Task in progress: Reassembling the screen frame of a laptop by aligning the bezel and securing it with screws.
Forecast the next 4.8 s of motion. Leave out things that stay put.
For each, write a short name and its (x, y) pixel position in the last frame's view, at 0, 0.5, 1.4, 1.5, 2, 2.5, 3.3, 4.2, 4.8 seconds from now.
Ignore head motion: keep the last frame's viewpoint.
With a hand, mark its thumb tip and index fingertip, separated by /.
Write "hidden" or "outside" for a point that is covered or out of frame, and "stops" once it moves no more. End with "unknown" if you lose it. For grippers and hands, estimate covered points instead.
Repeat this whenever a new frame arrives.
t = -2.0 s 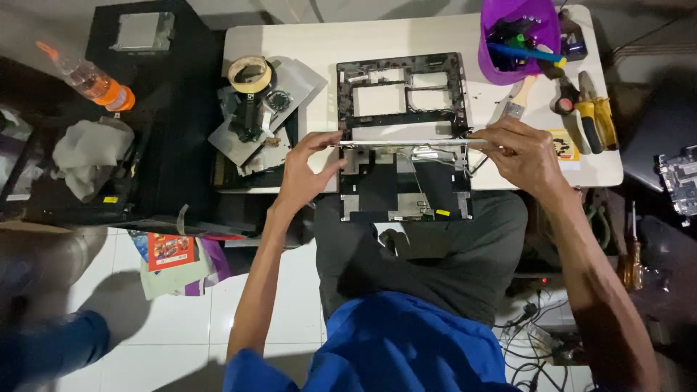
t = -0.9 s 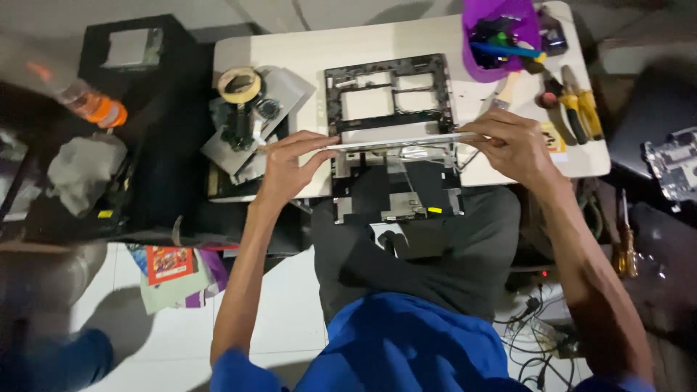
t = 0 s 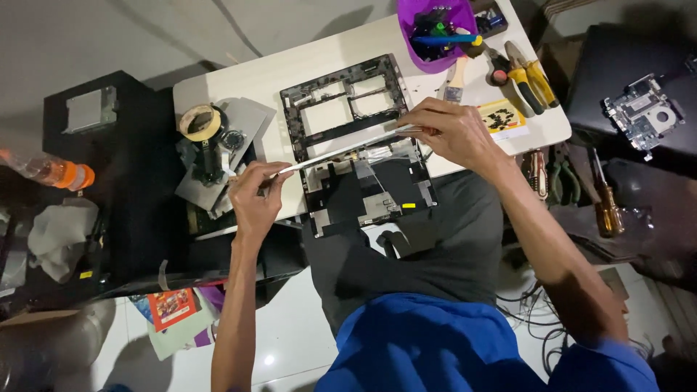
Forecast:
laptop LCD screen panel: (347, 150) (350, 149) (343, 145) (342, 142) (346, 155) (346, 153) (342, 152) (343, 150) (368, 133)
small orange-handled screwdriver: hidden (450, 201) (464, 160) (466, 154) (447, 175) (419, 141) (421, 174) (439, 177) (444, 157)
left hand: (286, 170)/(286, 167) (289, 165)/(286, 167) (282, 188)/(277, 188) (285, 190)/(280, 192) (283, 189)/(280, 188) (283, 189)/(279, 188) (287, 184)/(280, 186) (307, 187)/(304, 183) (325, 183)/(321, 179)
right hand: (407, 129)/(399, 126) (434, 199)/(444, 204) (446, 160)/(443, 166) (448, 155)/(443, 156) (430, 181)/(432, 179) (427, 142)/(427, 139) (423, 180)/(416, 165) (427, 177)/(436, 193) (442, 169)/(449, 180)

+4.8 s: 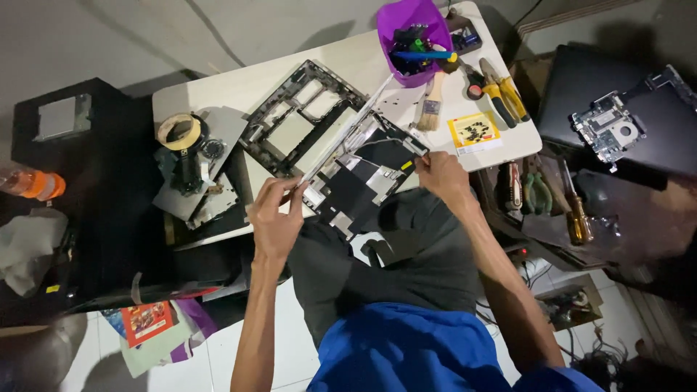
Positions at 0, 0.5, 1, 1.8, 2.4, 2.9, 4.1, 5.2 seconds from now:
laptop LCD screen panel: (345, 133) (365, 121) (375, 121) (382, 126) (383, 121) (384, 116) (383, 120) (391, 128)
small orange-handled screwdriver: (421, 158) (420, 129) (412, 141) (398, 132) (411, 115) (401, 119) (406, 129) (427, 144)
left hand: (305, 183)/(301, 178) (340, 178)/(339, 172) (363, 185)/(363, 177) (360, 196)/(354, 185) (334, 183)/(370, 184) (354, 178)/(359, 176) (355, 182)/(360, 180) (337, 185)/(361, 193)
right hand: (420, 169)/(427, 180) (424, 135)/(432, 140) (393, 139)/(401, 164) (386, 146)/(406, 154) (398, 134)/(410, 144) (388, 138)/(403, 141) (386, 131)/(405, 150) (408, 146)/(415, 161)

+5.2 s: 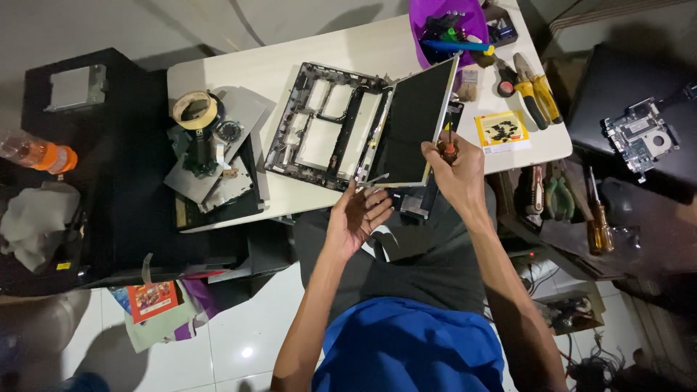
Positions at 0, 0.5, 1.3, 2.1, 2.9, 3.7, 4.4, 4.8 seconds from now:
laptop LCD screen panel: (412, 125) (411, 128) (396, 114) (402, 109) (399, 111) (391, 107) (390, 113) (395, 114)
small orange-handled screwdriver: (450, 145) (454, 147) (424, 120) (423, 120) (418, 119) (402, 116) (409, 122) (417, 130)
left hand: (351, 180)/(374, 189) (350, 192)/(365, 192) (370, 196)/(355, 172) (378, 180)/(374, 172) (378, 178)/(376, 173) (377, 181)/(371, 174) stops
right hand: (429, 146)/(435, 162) (428, 147)/(431, 158) (405, 127)/(420, 139) (402, 126)/(416, 126) (404, 127)/(414, 120) (390, 130)/(401, 126) (392, 128)/(404, 129) (397, 134)/(406, 128)

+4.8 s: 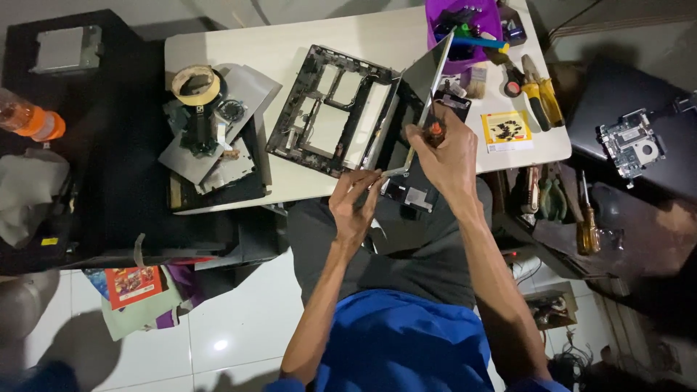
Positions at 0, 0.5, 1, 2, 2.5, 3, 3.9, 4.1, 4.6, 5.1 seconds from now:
laptop LCD screen panel: (413, 107) (413, 110) (422, 112) (427, 135) (425, 135) (420, 137) stops
small orange-handled screwdriver: (435, 125) (431, 130) (435, 136) (437, 195) (442, 195) (443, 197) (452, 185) stops
left hand: (383, 178)/(381, 171) (384, 180)/(383, 172) (387, 184)/(390, 177) (394, 193)/(389, 201) (395, 194)/(396, 193) (387, 194)/(387, 195) (397, 190)/(396, 196) (398, 190)/(397, 196) (401, 191)/(400, 199) (403, 194)/(403, 199)
right hand: (413, 128)/(423, 122) (414, 130)/(425, 116) (421, 135)/(426, 128) (416, 192)/(427, 219) (422, 192)/(422, 222) (427, 196)/(423, 221) (441, 189)/(447, 213) stops

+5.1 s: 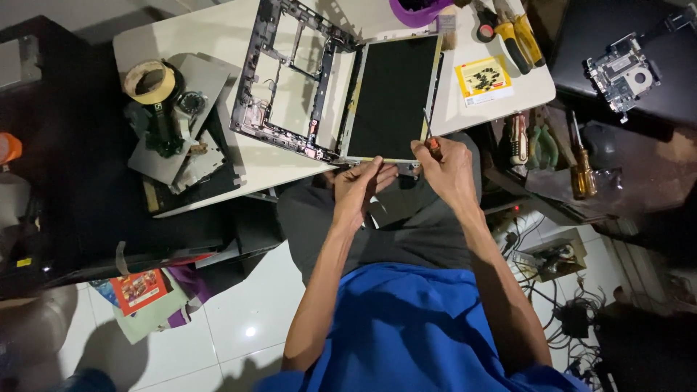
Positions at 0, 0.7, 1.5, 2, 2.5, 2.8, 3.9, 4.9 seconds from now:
small orange-handled screwdriver: (431, 139) (430, 138) (435, 139) (441, 134) (444, 133) (445, 133) (444, 133) (439, 137)
left hand: (382, 159)/(384, 165) (383, 160)/(386, 164) (396, 157)/(399, 162) (411, 158)/(413, 159) stops
right hand: (417, 149)/(427, 171) (421, 146)/(430, 168) (425, 144)/(432, 162) (435, 139)/(442, 154) (435, 134)/(450, 160) (433, 134)/(448, 163) (428, 134)/(442, 162) (425, 135)/(447, 164)

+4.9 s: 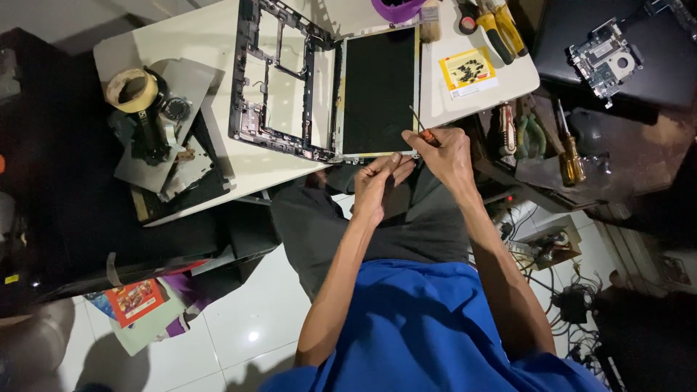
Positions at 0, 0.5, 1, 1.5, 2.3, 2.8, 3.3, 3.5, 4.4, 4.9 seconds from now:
small orange-handled screwdriver: (424, 132) (424, 132) (423, 131) (423, 132) (421, 134) (447, 128) (496, 80) (482, 81) (490, 71) (488, 75)
right hand: (410, 131)/(433, 159) (412, 131)/(432, 159) (415, 132)/(432, 160) (412, 134)/(432, 160) (407, 133)/(432, 160) (431, 129)/(441, 156) (482, 89)/(491, 85) (480, 88)/(482, 84) (491, 78)/(490, 73) (488, 84)/(488, 76)

